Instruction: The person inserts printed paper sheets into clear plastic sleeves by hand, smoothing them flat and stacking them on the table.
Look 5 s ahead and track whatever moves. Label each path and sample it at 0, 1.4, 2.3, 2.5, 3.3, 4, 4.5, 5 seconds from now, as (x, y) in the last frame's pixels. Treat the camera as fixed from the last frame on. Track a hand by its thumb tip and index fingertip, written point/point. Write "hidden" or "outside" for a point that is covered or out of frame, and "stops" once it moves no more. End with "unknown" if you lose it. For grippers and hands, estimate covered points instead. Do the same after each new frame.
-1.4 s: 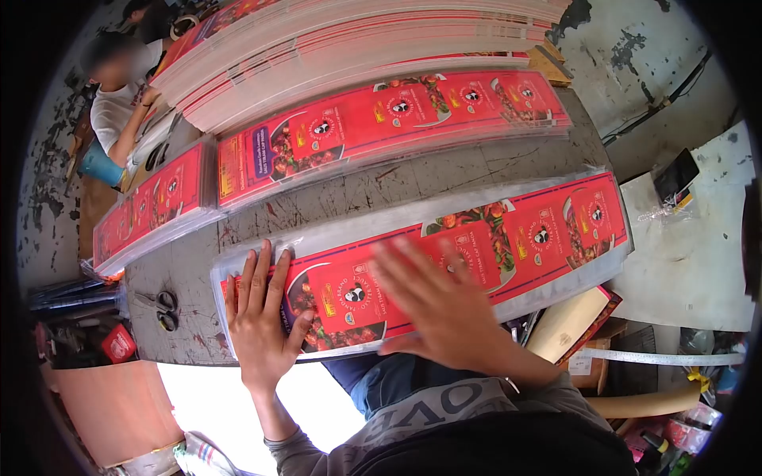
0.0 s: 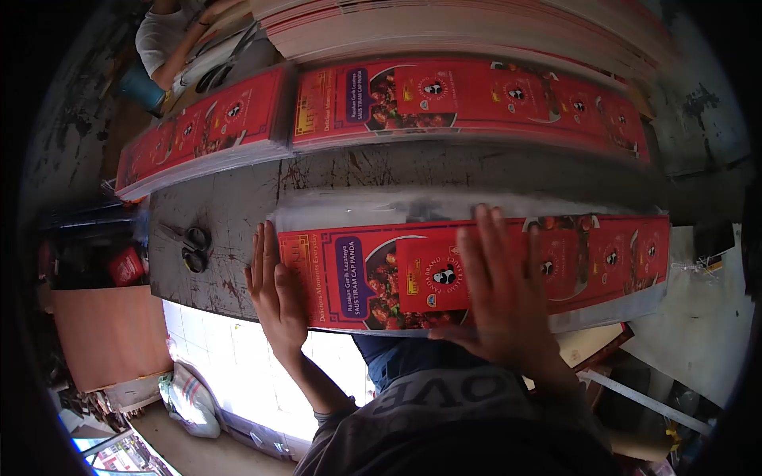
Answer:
long red printed paper sheet: (482, 271) (523, 181) (514, 181) (505, 184) (454, 156) (367, 160) (358, 182) (366, 196)
clear plastic sleeve: hidden (482, 286) (482, 286) (478, 288) (502, 289) (512, 296) (511, 296) (507, 301)
left hand: (274, 268)/(270, 226) (346, 248)/(333, 213) (356, 251)/(349, 217) (341, 252)/(344, 227) (342, 261)/(346, 258) (355, 264)/(355, 268) (349, 260)/(352, 257) (333, 263)/(340, 256)
right hand: (430, 335)/(469, 231) (583, 206)/(615, 175) (568, 206)/(597, 171) (566, 205)/(597, 170) (499, 151)/(542, 100) (395, 119)/(434, 58) (366, 146)/(402, 90) (359, 162)/(390, 109)

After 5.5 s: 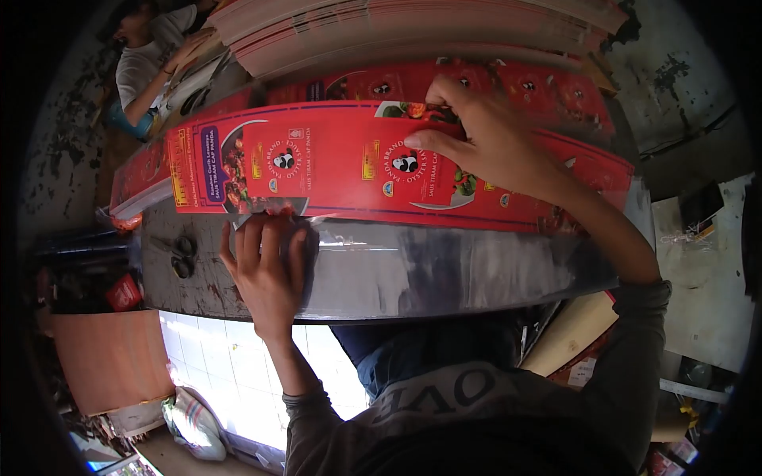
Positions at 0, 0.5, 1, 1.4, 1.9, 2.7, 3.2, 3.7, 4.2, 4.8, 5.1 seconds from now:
long red printed paper sheet: (387, 164) (424, 163) (427, 168) (431, 171) (432, 168) (432, 166) (430, 158) (432, 162) (432, 168) (431, 182) (427, 188)
clear plastic sleeve: (443, 264) (429, 262) (424, 263) (414, 259) stops
left hand: (297, 233)/(282, 224) (275, 229)/(241, 214) (237, 225)/(226, 204) (238, 226)/(227, 211) (240, 227)/(239, 221) stops
right hand: (413, 145)/(438, 110) (488, 150)/(506, 122) (489, 161)/(501, 126) (497, 162)/(501, 124) (500, 163)/(506, 123) (503, 161)/(503, 119) (497, 156)/(478, 101) (504, 157)/(486, 101) (499, 164)/(480, 108) (497, 173)/(469, 123) (494, 178)/(468, 129)

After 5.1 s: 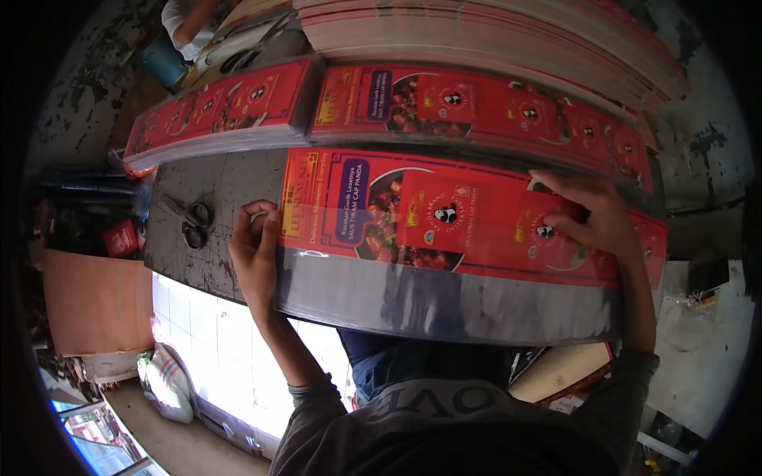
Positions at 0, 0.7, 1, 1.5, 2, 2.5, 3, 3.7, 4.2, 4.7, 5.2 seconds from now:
long red printed paper sheet: (483, 219) (494, 220) (503, 225) (503, 225) (500, 226) (498, 226) (498, 228) (496, 240) (495, 250) (494, 257) (496, 258)
clear plastic sleeve: (455, 287) (491, 284) (490, 275) (491, 273) (489, 272) (487, 272) (487, 271) (487, 273) stops
left hand: (273, 213)/(273, 209) (290, 221)/(271, 189) (336, 208)/(335, 159) (333, 208)/(334, 158) (332, 211)/(331, 165) (326, 210)/(329, 167) (323, 207)/(326, 169) (317, 206)/(319, 184) (319, 204)/(309, 187) (317, 206)/(305, 194) (310, 203)/(305, 188)
right hand: (548, 225)/(538, 172) (642, 255)/(652, 212) (643, 252)/(655, 218) (643, 250)/(659, 223) (643, 248)/(657, 222) (643, 248)/(656, 223) (644, 247)/(656, 222) (643, 249)/(656, 231) (644, 248)/(658, 237) stops

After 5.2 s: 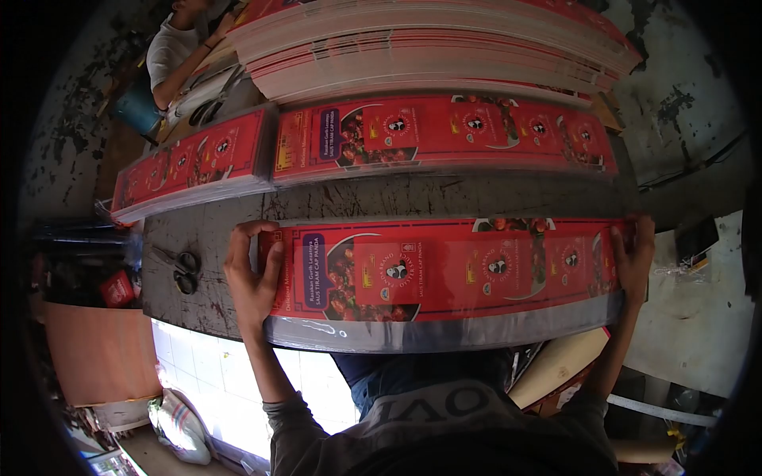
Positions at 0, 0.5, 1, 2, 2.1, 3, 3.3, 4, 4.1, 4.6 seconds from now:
long red printed paper sheet: (450, 269) (451, 274) (450, 284) (450, 293) (450, 293) (448, 292) (447, 294) (449, 302) stops
left hand: (277, 243)/(271, 230) (284, 241)/(274, 228) (290, 244)/(276, 233) (290, 253)/(282, 248) (289, 255)/(281, 248) (291, 253)/(278, 253) (290, 252)/(278, 251) (291, 249)/(282, 247) (297, 254)/(288, 246) (288, 255)/(276, 253)
right hand: (617, 228)/(628, 220) (611, 230)/(628, 224) (612, 230)/(626, 232) (613, 231)/(628, 235) (613, 232)/(628, 234) (614, 236)/(624, 238) (616, 234)/(625, 237) (615, 234)/(623, 236) (617, 240)/(624, 239) (622, 235)/(630, 241)

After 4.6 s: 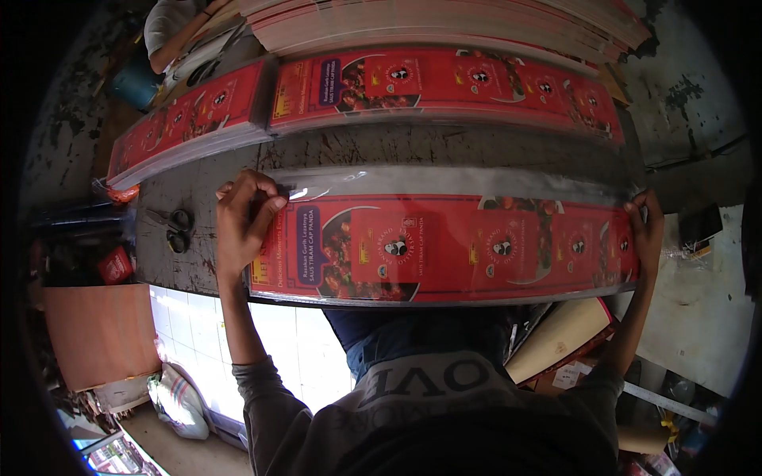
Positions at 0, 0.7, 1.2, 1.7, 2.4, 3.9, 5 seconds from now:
long red printed paper sheet: (449, 248) (453, 251) (453, 246) (456, 248) (469, 291) (466, 71) hidden
clear plastic sleeve: (449, 242) (453, 244) (454, 240) (456, 243) (469, 287) (466, 71) hidden
stack of sleeved red sheets: (439, 82) (439, 82) (439, 82) (439, 82) (439, 82) (439, 82) (468, 93)
left hand: (282, 200)/(270, 198) (262, 203)/(257, 197) (252, 267)/(242, 247) (230, 257)/(232, 247) (217, 295)/(214, 253) outside (260, 76)/(228, 69)
right hand: (629, 202)/(637, 209) (648, 206)/(649, 205) (657, 247)/(648, 246) (677, 261)/(661, 235) (676, 271)/(670, 249) (599, 88)/(602, 86) (675, 113)/(655, 109)

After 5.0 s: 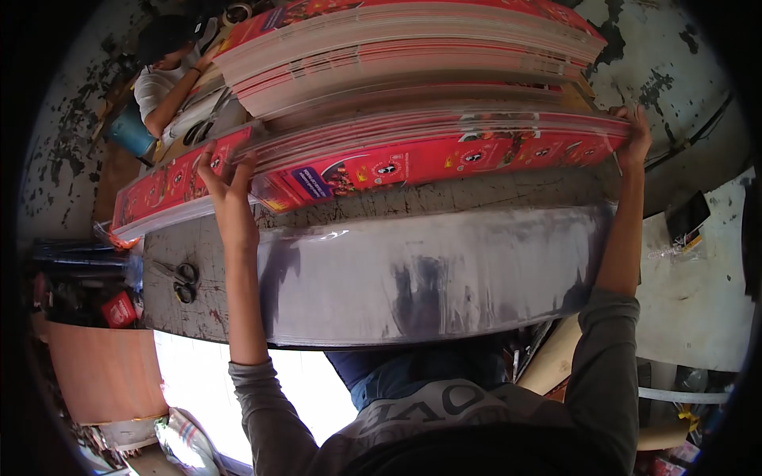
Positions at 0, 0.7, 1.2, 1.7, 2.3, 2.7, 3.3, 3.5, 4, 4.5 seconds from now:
stack of sleeved red sheets: (432, 145) (433, 135) (435, 130) (435, 130) (442, 128) (441, 129) (436, 129) (435, 122) stops
left hand: (246, 153)/(217, 142) (278, 166)/(244, 148) (290, 155)/(270, 113) (330, 151)/(330, 96) (332, 149)/(326, 96) (289, 147)/(258, 113) (283, 157)/(251, 134) (278, 155)/(248, 139) (281, 159)/(263, 128) (275, 157)/(259, 147)
right hand: (643, 117)/(621, 120) (630, 94)/(617, 109) (630, 85)/(618, 91) (494, 135)/(485, 80) (501, 134)/(504, 88) (617, 122)/(610, 102) (605, 131)/(603, 114) (608, 124)/(608, 109) (605, 124)/(602, 106) (604, 127)/(605, 111)

